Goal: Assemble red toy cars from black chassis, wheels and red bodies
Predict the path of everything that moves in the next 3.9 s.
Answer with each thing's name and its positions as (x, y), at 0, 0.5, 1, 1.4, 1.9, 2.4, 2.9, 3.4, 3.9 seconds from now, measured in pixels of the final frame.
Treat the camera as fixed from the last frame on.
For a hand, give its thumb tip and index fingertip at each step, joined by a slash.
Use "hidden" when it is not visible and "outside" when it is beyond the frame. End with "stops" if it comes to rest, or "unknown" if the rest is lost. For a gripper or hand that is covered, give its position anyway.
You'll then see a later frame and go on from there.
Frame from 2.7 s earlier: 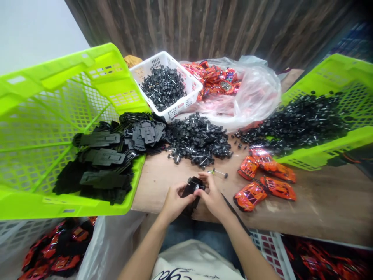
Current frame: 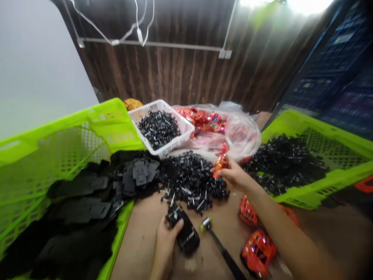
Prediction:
black car chassis: (183, 229) (169, 234) (184, 246) (194, 240) (196, 242) hidden hidden hidden hidden
red car body: (220, 163) (208, 260) (216, 244) (205, 248) (207, 247) (211, 271) (193, 257) (194, 259) (190, 259)
left hand: (183, 220)/(176, 213) (170, 227)/(163, 215) (183, 243)/(173, 222) (197, 248)/(191, 230) (200, 249)/(195, 234) (215, 278)/(205, 249) (190, 252)/(188, 239) (192, 253)/(191, 253) (193, 277)/(187, 250)
right hand: (216, 172)/(214, 156) (209, 258)/(212, 233) (211, 264)/(214, 239) (206, 264)/(211, 238) (205, 259)/(209, 239) (211, 257)/(207, 244) (196, 259)/(192, 252) (207, 268)/(203, 262) (200, 278)/(196, 254)

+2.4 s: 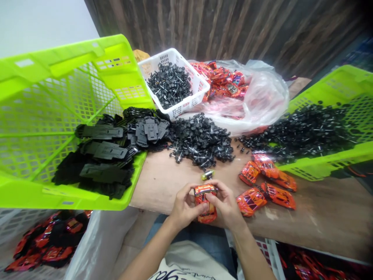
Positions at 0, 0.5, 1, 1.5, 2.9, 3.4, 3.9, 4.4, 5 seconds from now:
black car chassis: hidden hidden hidden hidden (192, 192) (192, 183) hidden hidden hidden
red car body: (205, 202) (192, 194) (193, 196) (190, 196) (192, 201) (181, 177) (206, 191) (271, 179) (271, 178)
small black-handled mallet: (210, 178) (210, 178) (210, 178) (210, 178) (232, 204) (220, 207) (215, 203) stops
left hand: (208, 205)/(203, 188) (190, 189)/(190, 182) (191, 190)/(191, 191) (191, 204)/(187, 188) (188, 187)/(186, 181) (188, 184)/(186, 170) (194, 192)/(205, 183) (163, 143)/(164, 134) (139, 118)/(138, 110)
right hand: (207, 192)/(205, 185) (194, 194)/(192, 190) (202, 200)/(200, 197) (196, 205)/(195, 191) (230, 222)/(224, 225) (220, 222)/(221, 222) (207, 192)/(203, 184) (262, 183)/(264, 179) (237, 158)/(234, 153)

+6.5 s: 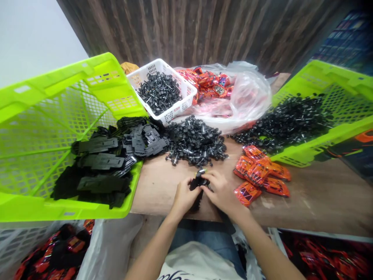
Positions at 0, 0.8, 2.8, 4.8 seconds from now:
black car chassis: (197, 189) (196, 186) (186, 168) (193, 173)
left hand: (199, 187)/(198, 187) (200, 187)/(200, 184) (183, 161)/(179, 160) (191, 167)/(183, 161)
right hand: (206, 184)/(203, 176) (204, 182)/(201, 175) (206, 109)/(206, 108) (221, 115)/(221, 118)

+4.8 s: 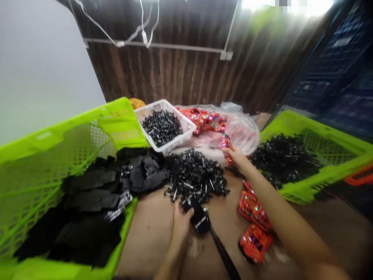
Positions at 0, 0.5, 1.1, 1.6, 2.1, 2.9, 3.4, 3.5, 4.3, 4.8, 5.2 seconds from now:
small black-handled mallet: (220, 248) (220, 248) (220, 248) (220, 248) (220, 248) (220, 248) (220, 248) (220, 248) (232, 258) outside (227, 251)
black car chassis: (196, 215) (202, 219) (205, 224) hidden hidden hidden hidden hidden (194, 243) (191, 241) hidden
red car body: (228, 153) (214, 229) (218, 232) (212, 240) (201, 239) (198, 251) (193, 255) (193, 255) (197, 263) (205, 256) (213, 248)
left hand: (194, 208)/(185, 198) (207, 226)/(201, 210) (208, 228)/(205, 215) (214, 239)/(205, 218) (195, 243)/(186, 221) (194, 252)/(188, 230) (193, 257)/(190, 246) (193, 255)/(190, 246) (189, 238)/(185, 228) (186, 235)/(182, 220) (203, 245)/(208, 224)
right hand: (222, 151)/(222, 154) (207, 239)/(214, 220) (212, 240)/(219, 235) (214, 239)/(210, 220) (200, 247)/(198, 231) (203, 247)/(200, 243) (201, 259)/(194, 250) (202, 253)/(195, 250) (238, 275)/(236, 274) outside (215, 243)/(211, 221)

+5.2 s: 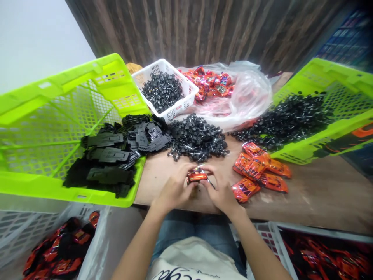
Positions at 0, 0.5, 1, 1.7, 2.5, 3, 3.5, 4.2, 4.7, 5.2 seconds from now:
red car body: (198, 177) (225, 171) (281, 165) (272, 162) stops
black car chassis: hidden hidden (144, 136) (179, 156) (187, 177) (174, 172) (178, 182) (191, 181) (192, 180) (194, 180)
axle with black wheels: hidden hidden hidden hidden (209, 179) (204, 178) (205, 178) (195, 178) (195, 174) hidden
left hand: (194, 182)/(199, 168) (183, 166)/(186, 152) (156, 140)/(157, 137) (183, 151)/(186, 147) (191, 171)/(188, 169) (179, 173)/(172, 163) (181, 181)/(178, 179) (192, 186)/(195, 180) (194, 184)/(195, 179) (199, 184)/(196, 180)
right hand: (204, 181)/(202, 167) (231, 175)/(225, 166) (269, 174)/(273, 170) (246, 122)/(248, 122) (210, 185)/(208, 182) (202, 177)/(204, 177) (204, 179)/(206, 178) (193, 182)/(193, 176) (197, 181)/(196, 173) (200, 179)/(195, 165)

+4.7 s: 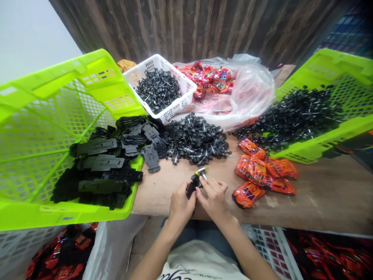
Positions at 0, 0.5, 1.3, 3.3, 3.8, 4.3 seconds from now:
black car chassis: (193, 187) (196, 187) (194, 169) hidden hidden (198, 167)
red car body: hidden hidden hidden hidden (228, 109) (224, 92)
left hand: (195, 191)/(197, 185) (201, 192)/(198, 187) (196, 167)/(188, 162) unknown
right hand: (199, 188)/(197, 179) (202, 186)/(197, 170) (210, 175)/(206, 175) (235, 102)/(240, 99) (230, 100)/(233, 97) (224, 93)/(224, 88)

